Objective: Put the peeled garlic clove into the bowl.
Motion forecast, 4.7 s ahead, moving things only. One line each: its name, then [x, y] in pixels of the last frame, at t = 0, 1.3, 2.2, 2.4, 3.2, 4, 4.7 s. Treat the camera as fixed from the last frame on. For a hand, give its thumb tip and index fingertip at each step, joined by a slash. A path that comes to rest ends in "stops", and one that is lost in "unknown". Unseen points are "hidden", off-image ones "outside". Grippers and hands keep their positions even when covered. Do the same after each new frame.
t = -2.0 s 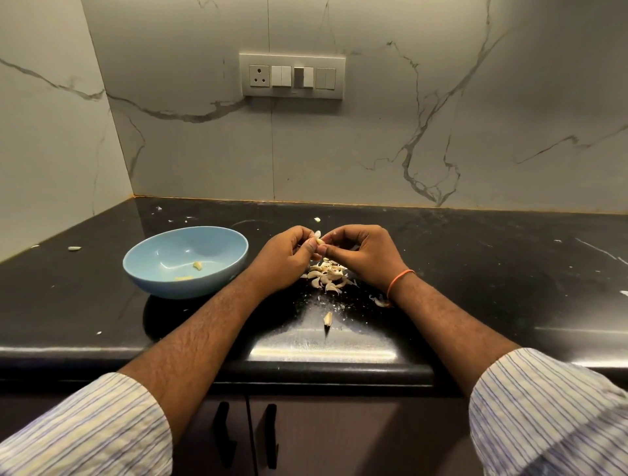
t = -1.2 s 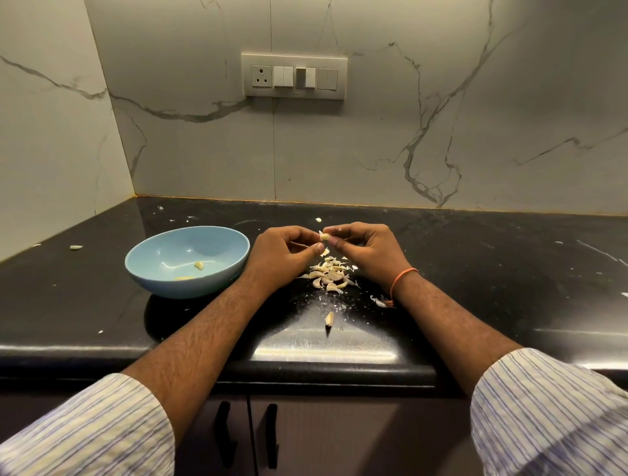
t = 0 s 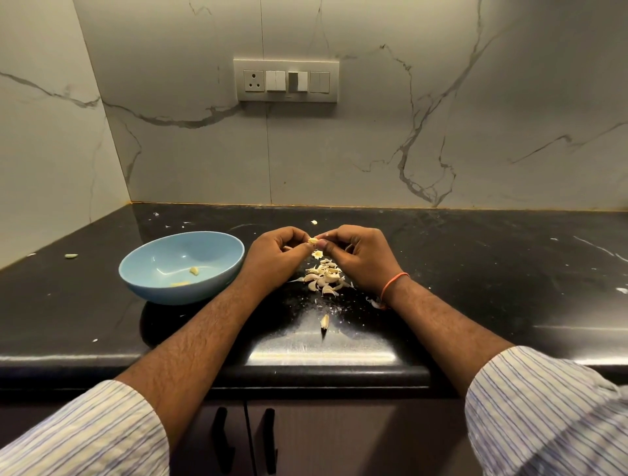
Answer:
small garlic clove: [313, 240] [323, 232] [319, 246] [321, 245] [314, 246] [314, 245] [320, 231]
left hand: [310, 243]/[312, 245] [314, 255]/[308, 254] [321, 249]/[319, 241] [313, 246]/[315, 241] [306, 238]/[311, 242] [293, 231]/[305, 238] [315, 235]/[315, 224]
right hand: [320, 243]/[319, 238] [331, 231]/[331, 239] [323, 246]/[322, 241] [327, 243]/[326, 239] [317, 250]/[318, 248] [319, 249]/[318, 243] [319, 239]/[325, 236]

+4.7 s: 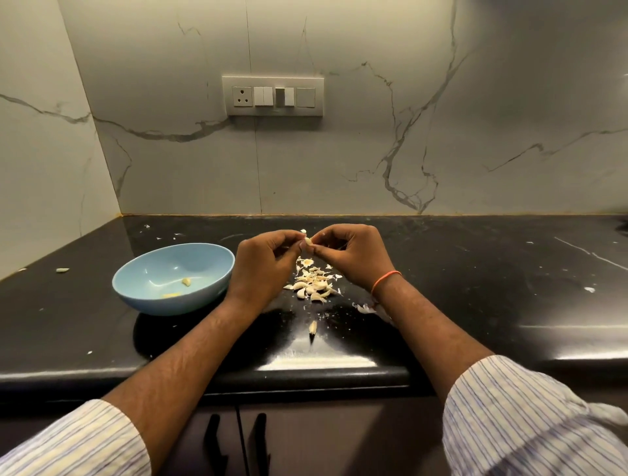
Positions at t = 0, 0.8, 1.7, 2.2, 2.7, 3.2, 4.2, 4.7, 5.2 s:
small garlic clove: hidden hidden hidden [330, 285] [318, 270] [314, 265] [306, 255] [304, 255] [310, 256]
left hand: [303, 245]/[302, 234] [194, 227]/[196, 222] [309, 283]/[313, 277] [309, 280]/[312, 277] [315, 274]/[317, 268] [309, 269]/[314, 260] [304, 257]/[304, 247] [299, 255]/[303, 250] [306, 259]/[306, 253]
right hand: [306, 248]/[312, 245] [227, 246]/[227, 244] [326, 294]/[329, 286] [333, 287]/[335, 283] [323, 270]/[320, 271] [339, 254]/[341, 258] [310, 257]/[313, 260] [310, 257]/[306, 258] [317, 258]/[317, 259]

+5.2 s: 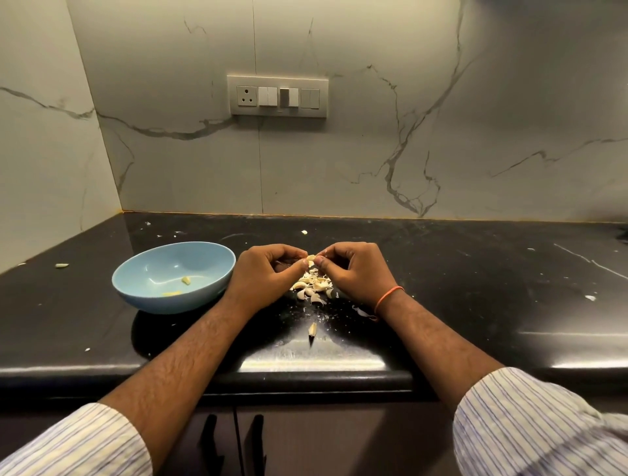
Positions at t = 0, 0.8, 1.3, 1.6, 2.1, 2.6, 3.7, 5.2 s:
left hand: [307, 261]/[307, 255] [310, 261]/[310, 254] [296, 249]/[300, 245] [300, 252]/[301, 245] [301, 253]/[301, 246] [302, 257]/[306, 249] [310, 264]/[308, 258] [297, 263]/[298, 249]
right hand: [318, 261]/[317, 261] [318, 257]/[319, 257] [317, 258]/[316, 257] [328, 255]/[329, 250] [323, 253]/[324, 247] [316, 257]/[314, 255] [316, 258]/[316, 255] [320, 256]/[325, 256]

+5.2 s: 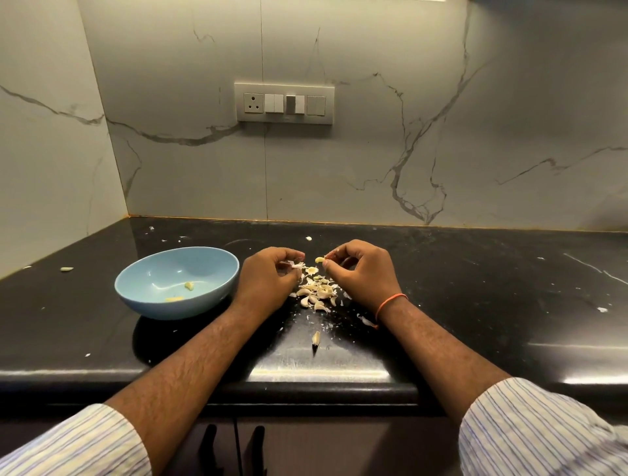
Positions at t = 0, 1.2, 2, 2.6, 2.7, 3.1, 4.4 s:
plump garlic clove: hidden hidden [310, 284] [310, 271] stops
left hand: [301, 270]/[302, 255] [200, 249]/[207, 244] [304, 292]/[302, 290] [304, 284]/[304, 268] [306, 283]/[306, 265] [300, 275]/[305, 259] [309, 274]/[313, 274]
right hand: [325, 263]/[330, 263] [238, 251]/[234, 251] [315, 284]/[313, 278] [311, 283]/[311, 276] [315, 280]/[314, 273] [351, 272]/[350, 275] [313, 269]/[316, 273]

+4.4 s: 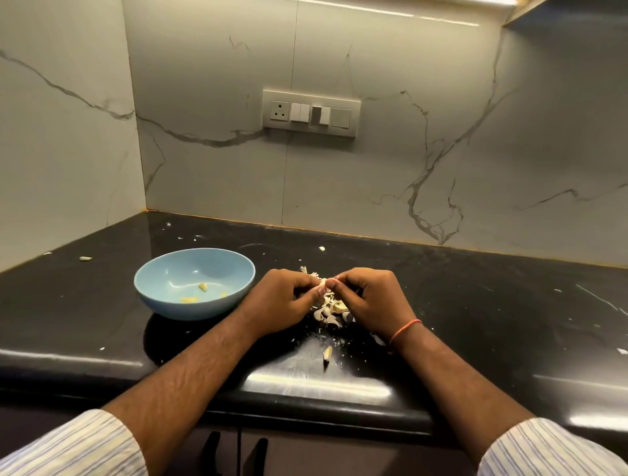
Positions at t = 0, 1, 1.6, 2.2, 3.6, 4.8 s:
left hand: [325, 287]/[328, 287] [318, 281]/[318, 298] [315, 280]/[311, 300] [320, 276]/[316, 294] [324, 285]/[322, 273] [327, 297]/[326, 282]

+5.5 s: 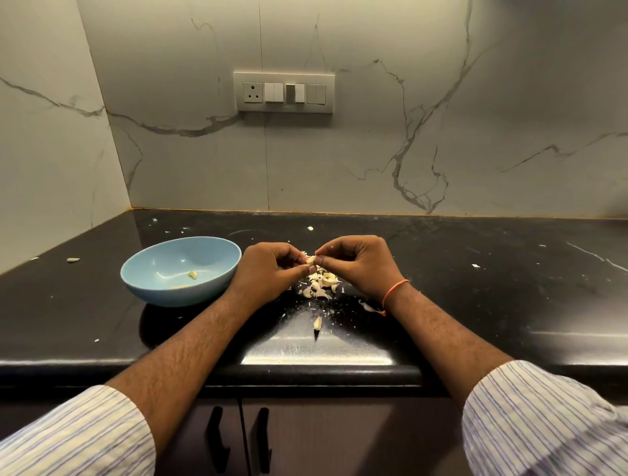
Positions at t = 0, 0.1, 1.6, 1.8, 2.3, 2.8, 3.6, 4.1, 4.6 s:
plump garlic clove: [311, 260] [311, 260] [314, 254] [314, 254] [318, 250] [316, 252] [315, 256] [322, 240] [312, 242]
left hand: [313, 270]/[305, 263] [314, 269]/[304, 266] [310, 261]/[309, 257] [310, 262]/[311, 256] [303, 259]/[303, 256] [307, 256]/[307, 252] [310, 262]/[306, 258] [305, 271]/[306, 265] [302, 268]/[302, 268]
right hand: [318, 261]/[319, 255] [319, 262]/[319, 256] [319, 257]/[319, 250] [320, 257]/[320, 251] [323, 253]/[325, 249] [320, 258]/[323, 250] [320, 258]/[324, 255] [325, 237]/[328, 241] [319, 233]/[318, 232]

